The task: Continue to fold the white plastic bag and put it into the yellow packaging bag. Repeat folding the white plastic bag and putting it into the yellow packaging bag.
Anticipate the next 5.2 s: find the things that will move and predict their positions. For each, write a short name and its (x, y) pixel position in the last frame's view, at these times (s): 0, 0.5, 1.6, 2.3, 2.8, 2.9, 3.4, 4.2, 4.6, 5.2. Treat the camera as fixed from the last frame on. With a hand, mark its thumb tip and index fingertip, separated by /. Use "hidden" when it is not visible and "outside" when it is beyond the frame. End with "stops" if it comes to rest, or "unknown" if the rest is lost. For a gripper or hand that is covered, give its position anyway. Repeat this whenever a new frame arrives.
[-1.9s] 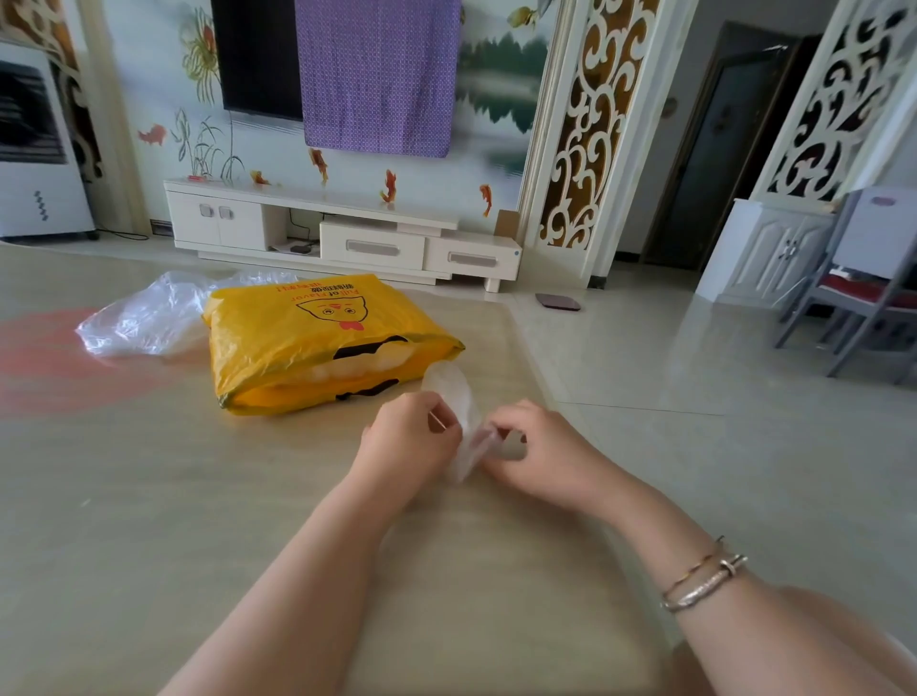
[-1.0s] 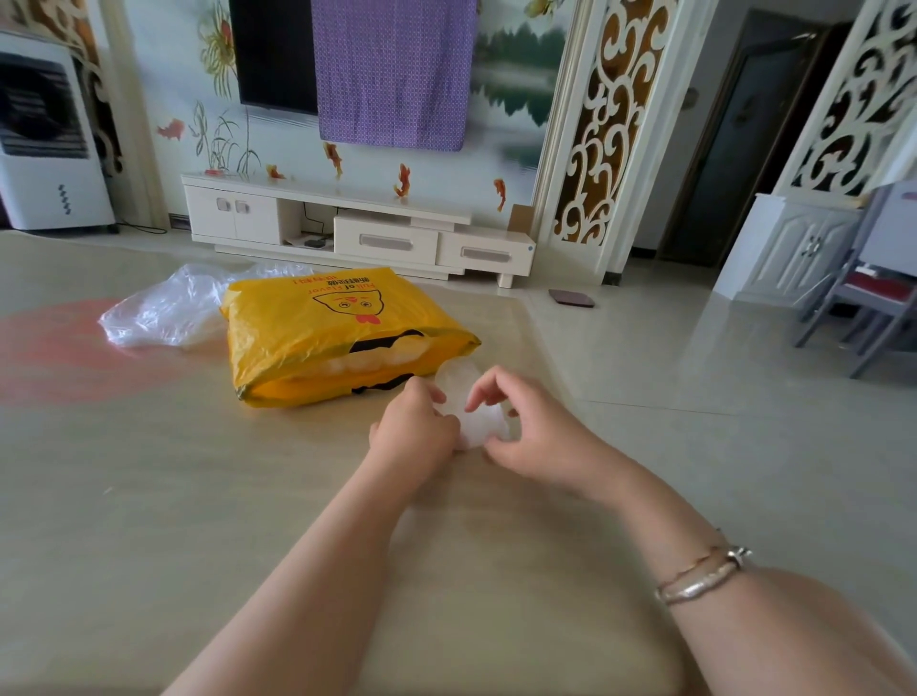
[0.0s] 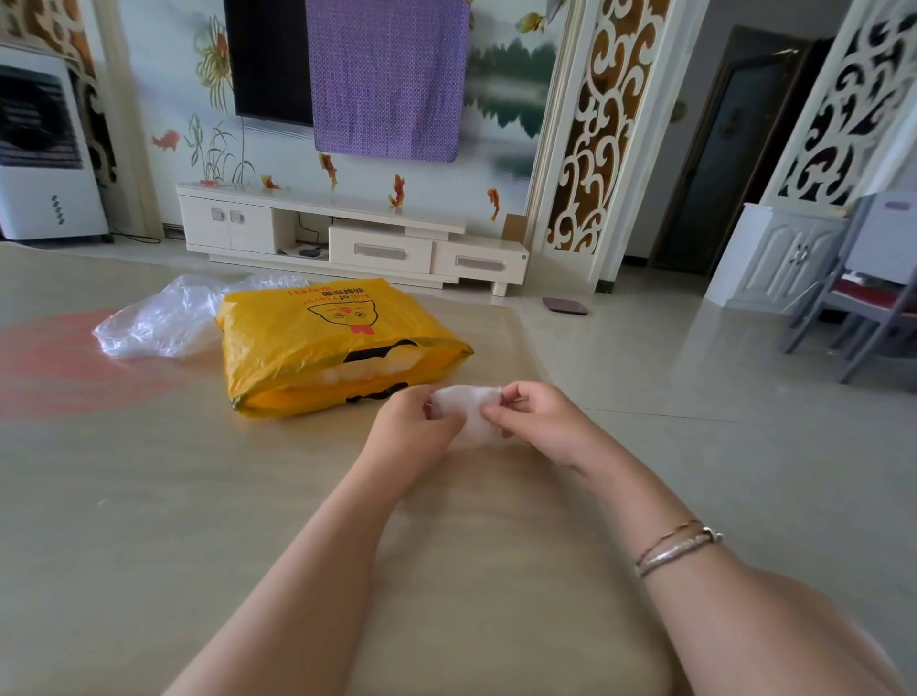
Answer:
yellow packaging bag: (337, 344) (337, 344) (331, 333) (317, 340) (324, 344) (330, 345) (416, 345) (433, 346) stops
white translucent plastic bag: (467, 413) (459, 428) (314, 377) hidden hidden hidden hidden hidden hidden hidden
white translucent plastic bag: (146, 330) (146, 330) (146, 330) (146, 330) (146, 330) (146, 330) (146, 330) (154, 330) (163, 357) (229, 369)
left hand: (460, 406)/(449, 411) (425, 407)/(422, 396) (253, 387)/(236, 373) (217, 396)/(216, 360) (214, 395)/(251, 338) (225, 394)/(258, 338) (334, 374)/(329, 320) (54, 391)/(78, 351) (67, 347)/(71, 321) (186, 368)/(191, 375)
right hand: (481, 405)/(488, 407) (465, 406)/(483, 414) (337, 382)/(325, 376) (299, 401)/(258, 386) (434, 365)/(403, 349) (437, 368)/(407, 341) (493, 372)/(462, 343) (162, 359)/(157, 350) (203, 334)/(161, 330) (222, 345)/(200, 329)

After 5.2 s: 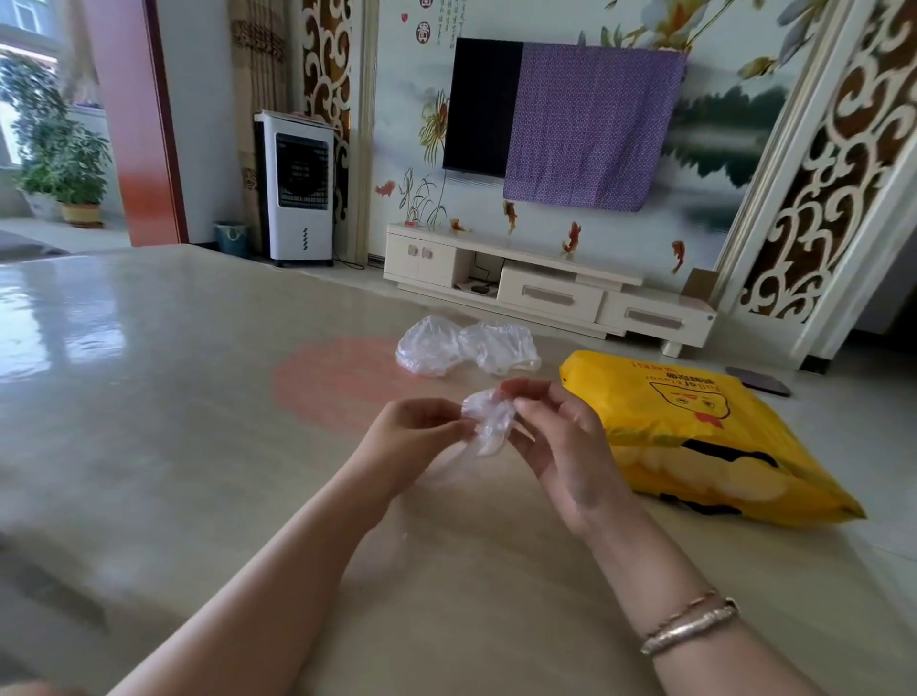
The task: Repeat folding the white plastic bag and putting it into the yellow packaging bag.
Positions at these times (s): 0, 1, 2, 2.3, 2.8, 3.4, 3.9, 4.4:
white translucent plastic bag: (487, 420) (511, 446) (456, 430) (450, 440) (446, 460) (459, 465) (461, 463) (452, 443)
left hand: (478, 422)/(479, 429) (433, 443)/(437, 439) (382, 380)/(395, 407) (381, 398)/(387, 419) (417, 423)/(417, 387) (458, 495)/(428, 417) (445, 519)/(436, 453) (403, 440)/(407, 454)
right hand: (510, 406)/(501, 390) (549, 391)/(550, 408) (508, 408)/(508, 433) (504, 407)/(500, 426) (485, 418)/(466, 393) (475, 485)/(495, 424) (478, 507)/(464, 478) (492, 449)/(500, 460)

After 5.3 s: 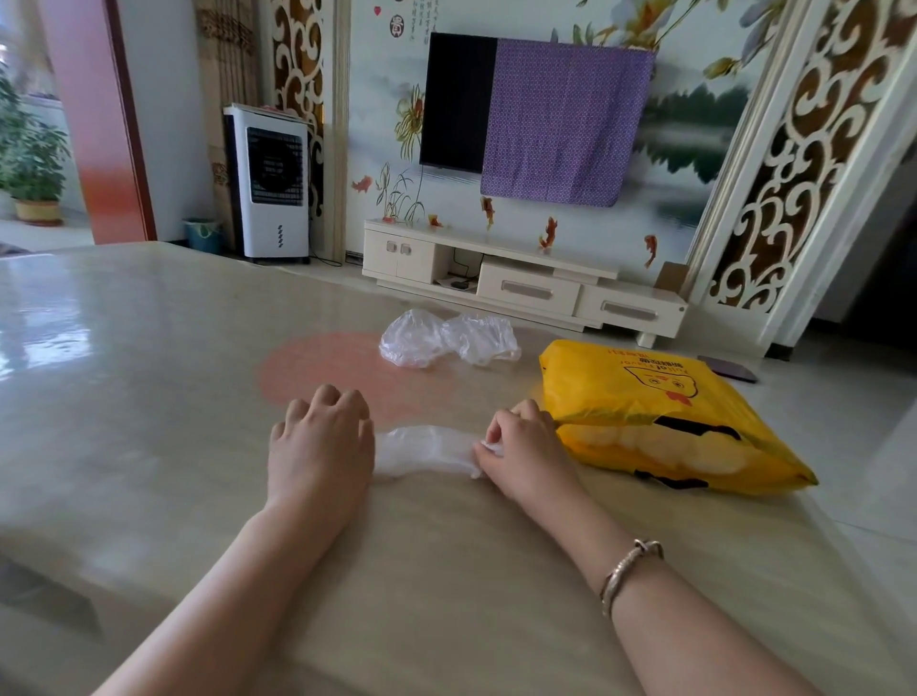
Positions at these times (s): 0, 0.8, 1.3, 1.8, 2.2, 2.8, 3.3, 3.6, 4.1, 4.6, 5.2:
yellow packaging bag: (662, 415) (662, 415) (662, 415) (662, 415) (662, 415) (662, 415) (662, 415) (662, 415) (662, 415) (662, 415) (640, 399)
white translucent plastic bag: (426, 451) (403, 447) (408, 457) (403, 439) (394, 436) (389, 444) (397, 439) (401, 447) (418, 432) (627, 443) hidden
left hand: (367, 413)/(363, 408) (408, 410)/(410, 403) (380, 444)/(359, 385) (394, 428)/(389, 460) (381, 437)/(360, 408) (384, 443)/(348, 411) (376, 429)/(373, 427) (375, 430)/(371, 421) (394, 417)/(377, 409) (547, 448)/(562, 443) (577, 440)/(579, 433)
right hand: (475, 436)/(488, 435) (479, 431)/(483, 376) (438, 477)/(428, 469) (413, 449)/(433, 468) (413, 441)/(428, 429) (409, 467)/(385, 450) (410, 419)/(421, 429) (411, 416)/(430, 420) (436, 414)/(443, 405) (651, 451)/(625, 444) (585, 440)/(580, 448)

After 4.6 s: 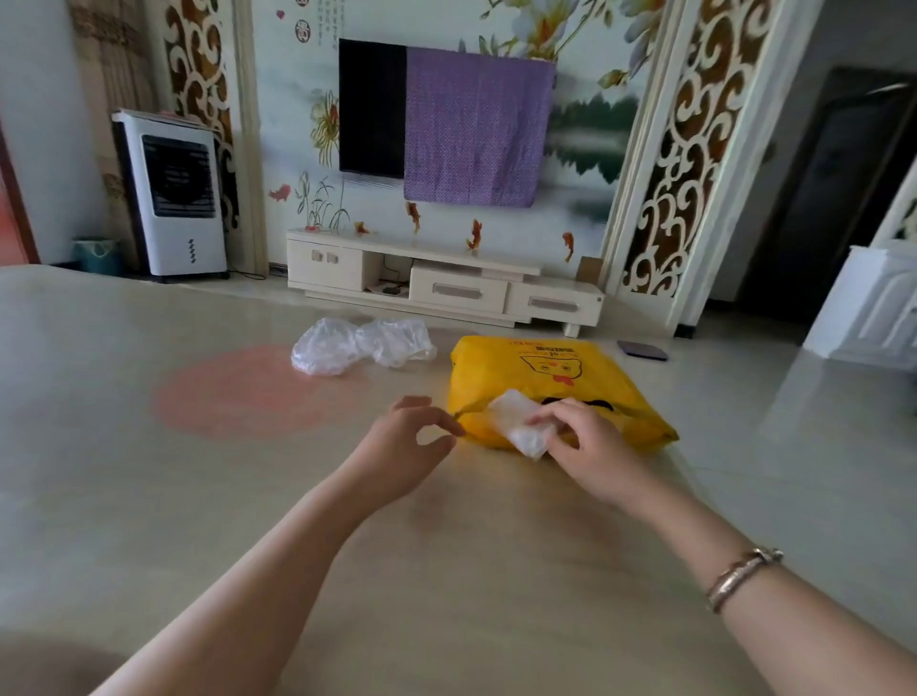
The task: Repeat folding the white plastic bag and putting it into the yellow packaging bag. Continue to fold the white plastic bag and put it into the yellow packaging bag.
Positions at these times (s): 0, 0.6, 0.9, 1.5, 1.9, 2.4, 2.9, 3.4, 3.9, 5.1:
white translucent plastic bag: (398, 342) (398, 342) (398, 342) (398, 342) (398, 342) (396, 336) (346, 360) (347, 391) (374, 400) (344, 404)
left hand: (450, 436)/(463, 430) (479, 426)/(483, 420) (474, 441)/(488, 424) (325, 405)/(341, 397) (268, 390)/(285, 390) (260, 387)/(283, 383) (314, 360)/(318, 355) (337, 362)/(342, 374) (324, 364)/(303, 375) (266, 356)/(260, 365)
right hand: (542, 428)/(520, 425) (493, 426)/(491, 434) (534, 444)/(493, 416) (421, 391)/(393, 386) (378, 364)/(376, 356) (366, 362)/(373, 359) (350, 347)/(328, 340) (351, 371)/(351, 375) (413, 347)/(408, 356) (376, 364)/(378, 375)

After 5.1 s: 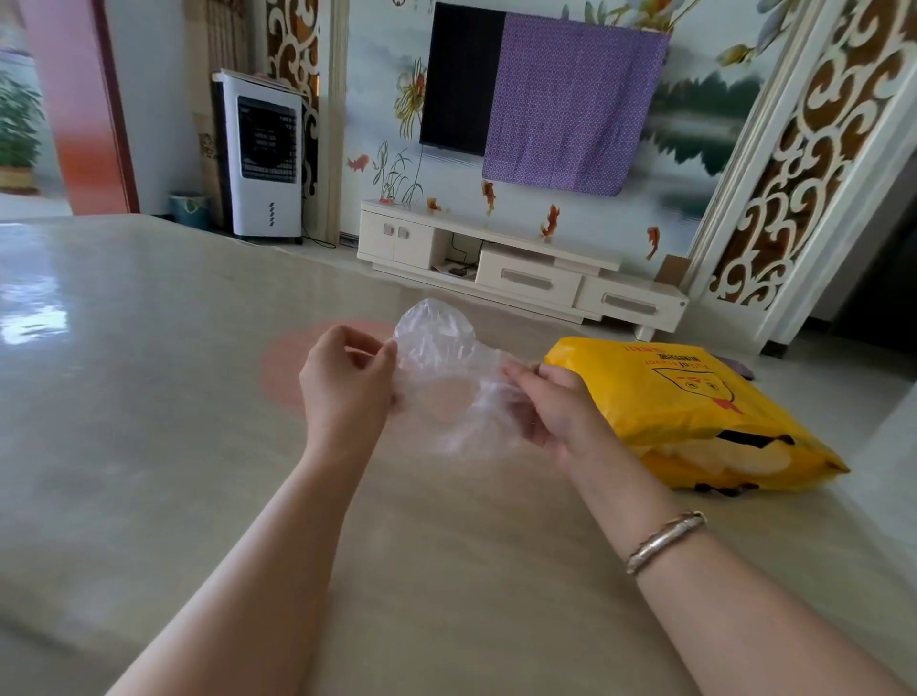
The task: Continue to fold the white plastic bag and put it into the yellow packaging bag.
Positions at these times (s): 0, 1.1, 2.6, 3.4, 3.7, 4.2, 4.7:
white translucent plastic bag: (458, 403) (439, 419) (443, 404) (430, 424) (451, 393) (447, 392) (434, 407)
left hand: (386, 341)/(379, 350) (434, 429)/(428, 391) (381, 399)/(384, 419) (323, 403)/(328, 374) (437, 324)/(427, 335) (439, 385)/(442, 381) (414, 412)/(392, 381)
right hand: (501, 362)/(504, 377) (449, 424)/(450, 384) (493, 398)/(491, 417) (489, 411)/(513, 413) (496, 366)/(513, 374) (520, 354)/(524, 354) (449, 439)/(445, 401)

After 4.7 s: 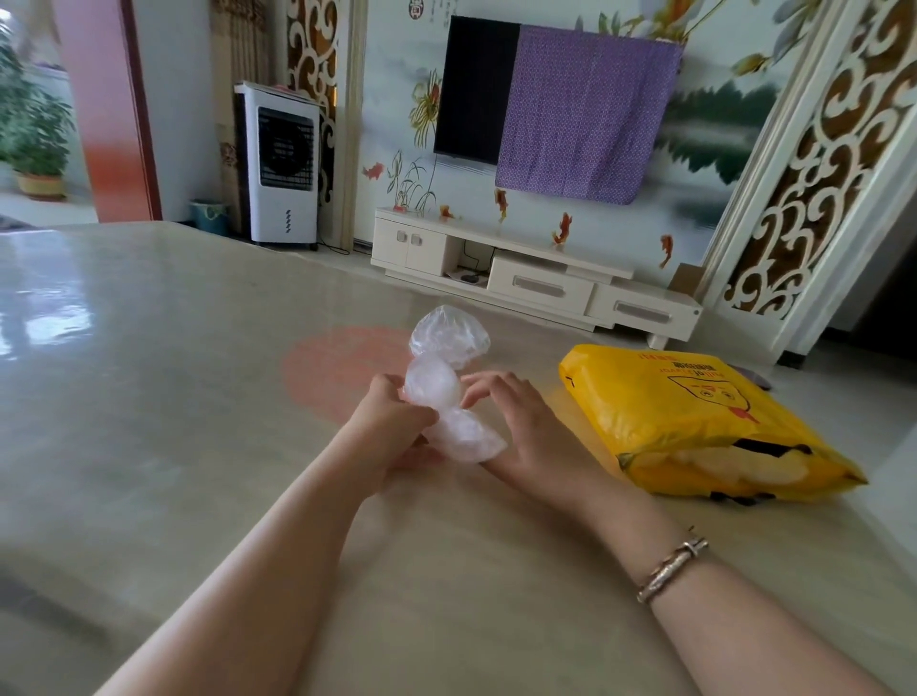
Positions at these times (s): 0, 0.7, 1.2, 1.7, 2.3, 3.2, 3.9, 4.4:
white translucent plastic bag: (451, 412) (459, 416) (457, 416) (455, 416) (463, 418) (466, 429) (678, 451) (735, 476)
left hand: (433, 417)/(411, 386) (442, 370)/(439, 419) (428, 426)/(419, 405) (439, 400)/(429, 392) (434, 403)/(432, 420) (445, 402)/(427, 406) (687, 441)/(644, 399) (712, 440)/(680, 416)
right hand: (467, 443)/(463, 406) (474, 409)/(476, 432) (486, 413)/(476, 399) (470, 439)/(459, 427) (478, 399)/(482, 421) (487, 414)/(497, 414) (711, 425)/(720, 421) (760, 485)/(773, 488)

